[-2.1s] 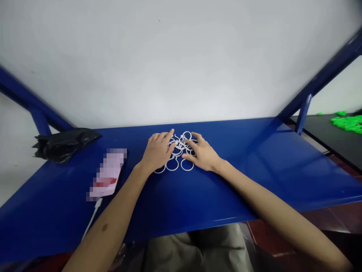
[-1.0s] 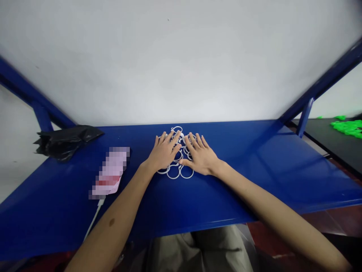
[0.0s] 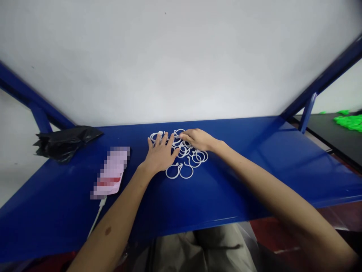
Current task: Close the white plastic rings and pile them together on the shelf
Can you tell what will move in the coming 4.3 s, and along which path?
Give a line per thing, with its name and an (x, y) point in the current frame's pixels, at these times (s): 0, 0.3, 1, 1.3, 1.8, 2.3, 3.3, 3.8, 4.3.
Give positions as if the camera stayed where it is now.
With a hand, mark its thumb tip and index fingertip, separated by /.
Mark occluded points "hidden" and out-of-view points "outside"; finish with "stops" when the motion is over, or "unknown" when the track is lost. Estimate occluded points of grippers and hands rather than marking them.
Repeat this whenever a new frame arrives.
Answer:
white plastic ring: hidden hidden hidden (203, 156) (203, 151) (203, 159) (246, 142) stops
white plastic ring: hidden hidden hidden hidden (211, 160) (211, 160) (211, 160) (216, 161) (215, 172)
left hand: (179, 148)/(173, 134) (178, 145)/(172, 132) (189, 157)/(191, 137) (190, 152)/(194, 136) (201, 150)/(204, 145) (202, 151)/(203, 155) (205, 159)/(203, 161) (204, 156)/(204, 151) (202, 158)/(200, 163)
right hand: (179, 136)/(179, 139) (201, 145)/(197, 139) (202, 167)/(198, 158) (202, 165)/(199, 165) (209, 155)/(208, 144) (209, 159)/(208, 162) (215, 147)/(212, 146) (208, 155)/(207, 157) (208, 165)/(205, 166)

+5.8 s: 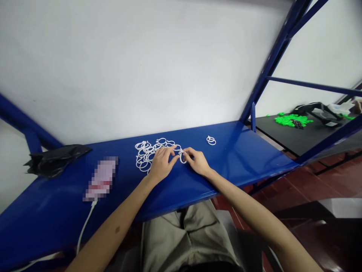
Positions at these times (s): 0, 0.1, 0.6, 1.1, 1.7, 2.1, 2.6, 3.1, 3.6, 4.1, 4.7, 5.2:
white plastic ring: (183, 157) (183, 159) (180, 156) (180, 164) (208, 136) (210, 138) (205, 136) (205, 136) (205, 136) hidden hidden hidden
white plastic ring: hidden hidden (177, 147) (177, 147) (178, 151) (181, 160) (180, 154) (179, 154) (181, 163) (207, 137) stops
left hand: (178, 155)/(178, 148) (177, 155)/(178, 148) (176, 153)/(174, 154) (176, 155)/(175, 159) (178, 158)/(182, 153) (183, 164)/(186, 159) (176, 153)/(178, 151) (176, 153)/(175, 154) (175, 155)/(177, 157) (176, 158)/(176, 153) (173, 161)/(173, 153) (175, 159)/(179, 155)
right hand: (184, 153)/(182, 153) (182, 155)/(180, 157) (181, 159)/(179, 154) (181, 161)/(181, 163) (210, 134)/(209, 134) (212, 135)/(212, 137) (184, 155)/(183, 147) (184, 157)/(178, 154) (182, 160)/(179, 162) (209, 135)/(207, 134) (213, 134)/(213, 133) (181, 160)/(179, 156)

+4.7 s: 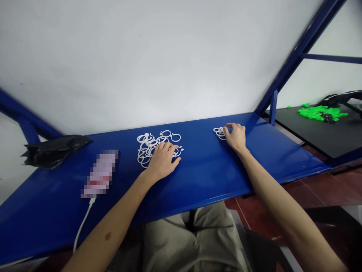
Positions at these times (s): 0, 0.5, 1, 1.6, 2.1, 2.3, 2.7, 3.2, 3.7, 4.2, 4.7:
white plastic ring: hidden (180, 152) (177, 150) (181, 151) (183, 145) (185, 145) (183, 151) (186, 154) (186, 160) (206, 136) (218, 132)
left hand: (179, 157)/(179, 148) (181, 155)/(186, 150) (179, 157)/(177, 142) (182, 157)/(177, 149) (174, 154)/(178, 148) (171, 157)/(180, 143) (185, 153)/(185, 150) (184, 149)/(185, 144) (185, 149)/(181, 157) (179, 157)/(180, 152) (177, 153)/(181, 153)
right hand: (225, 127)/(225, 126) (188, 156)/(185, 152) (183, 152)/(181, 148) (188, 152)/(186, 149) (190, 146)/(189, 143) (191, 145)/(189, 143) (188, 150)/(187, 148) (188, 150)/(186, 150) (187, 157)/(185, 160) (208, 132)/(203, 132) (222, 130)/(219, 128)

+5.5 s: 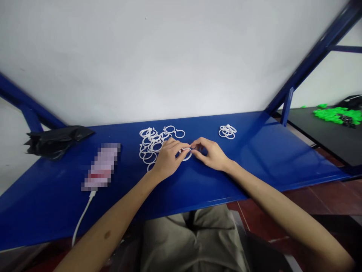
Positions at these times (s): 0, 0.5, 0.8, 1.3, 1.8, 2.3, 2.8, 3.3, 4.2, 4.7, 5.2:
white plastic ring: (186, 154) (186, 153) (191, 151) (194, 160) (225, 130) (226, 131) hidden hidden hidden hidden hidden
white plastic ring: (179, 134) (179, 134) (179, 134) (179, 134) (188, 143) (189, 148) (193, 147) (192, 156) (213, 138) (219, 129) (219, 129)
left hand: (188, 149)/(190, 148) (189, 149)/(189, 142) (188, 148)/(189, 145) (188, 152)/(187, 154) (191, 153)/(191, 145) (187, 153)/(187, 153) (191, 153)/(192, 153) (189, 149)/(188, 150) (186, 151)/(184, 147) (180, 155)/(182, 149) (167, 152)/(178, 149)
right hand: (193, 152)/(192, 148) (191, 153)/(195, 150) (195, 148)/(191, 145) (193, 155)/(191, 159) (232, 127)/(230, 127) (229, 123)/(228, 124) (196, 145)/(196, 145) (192, 152)/(192, 152) (214, 133)/(209, 134) (229, 132)/(227, 132) (225, 127)/(224, 128)

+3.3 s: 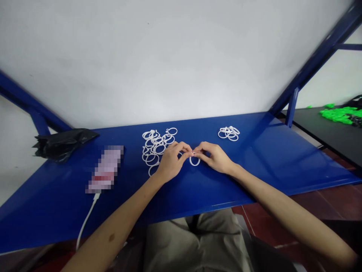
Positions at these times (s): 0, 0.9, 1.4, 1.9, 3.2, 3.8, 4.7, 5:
white plastic ring: (195, 159) (216, 140) (221, 131) (221, 131) hidden hidden hidden hidden
white plastic ring: hidden hidden (177, 157) (177, 158) (193, 161) (205, 142) hidden hidden
white plastic ring: hidden hidden hidden hidden hidden hidden (185, 148) (191, 152)
left hand: (192, 152)/(191, 153) (189, 154)/(186, 150) (183, 157)/(184, 151) (169, 154)/(180, 151) (192, 151)/(189, 154) (188, 150)/(184, 148) (186, 152)/(183, 155) (196, 158)/(192, 160)
right hand: (195, 155)/(195, 155) (217, 135)/(212, 136) (233, 134)/(230, 134) (228, 129)/(227, 130) (194, 157)/(190, 157) (207, 138)/(202, 137) (209, 137)/(208, 139) (194, 153)/(194, 155)

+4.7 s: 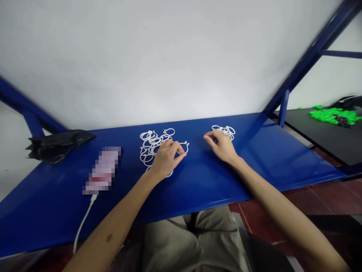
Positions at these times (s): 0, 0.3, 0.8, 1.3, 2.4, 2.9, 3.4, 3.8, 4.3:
white plastic ring: (182, 148) (188, 152) (191, 161) (192, 165) (226, 133) hidden hidden hidden hidden
white plastic ring: hidden (170, 132) (170, 132) (170, 132) (194, 145) (197, 149) (199, 158) (198, 151) (229, 126)
left hand: (184, 152)/(181, 154) (193, 157)/(189, 159) (189, 152)/(187, 156) (190, 152)/(186, 160) (192, 149)/(191, 152) (196, 156)/(197, 156) (193, 149)/(191, 154) (188, 147)/(184, 143) (173, 146)/(175, 145)
right hand: (205, 137)/(205, 139) (191, 152)/(191, 155) (193, 156)/(189, 159) (193, 158)/(190, 163) (227, 124)/(226, 125) (196, 147)/(194, 148) (195, 155)/(191, 156) (197, 148)/(192, 146) (227, 125)/(227, 126)

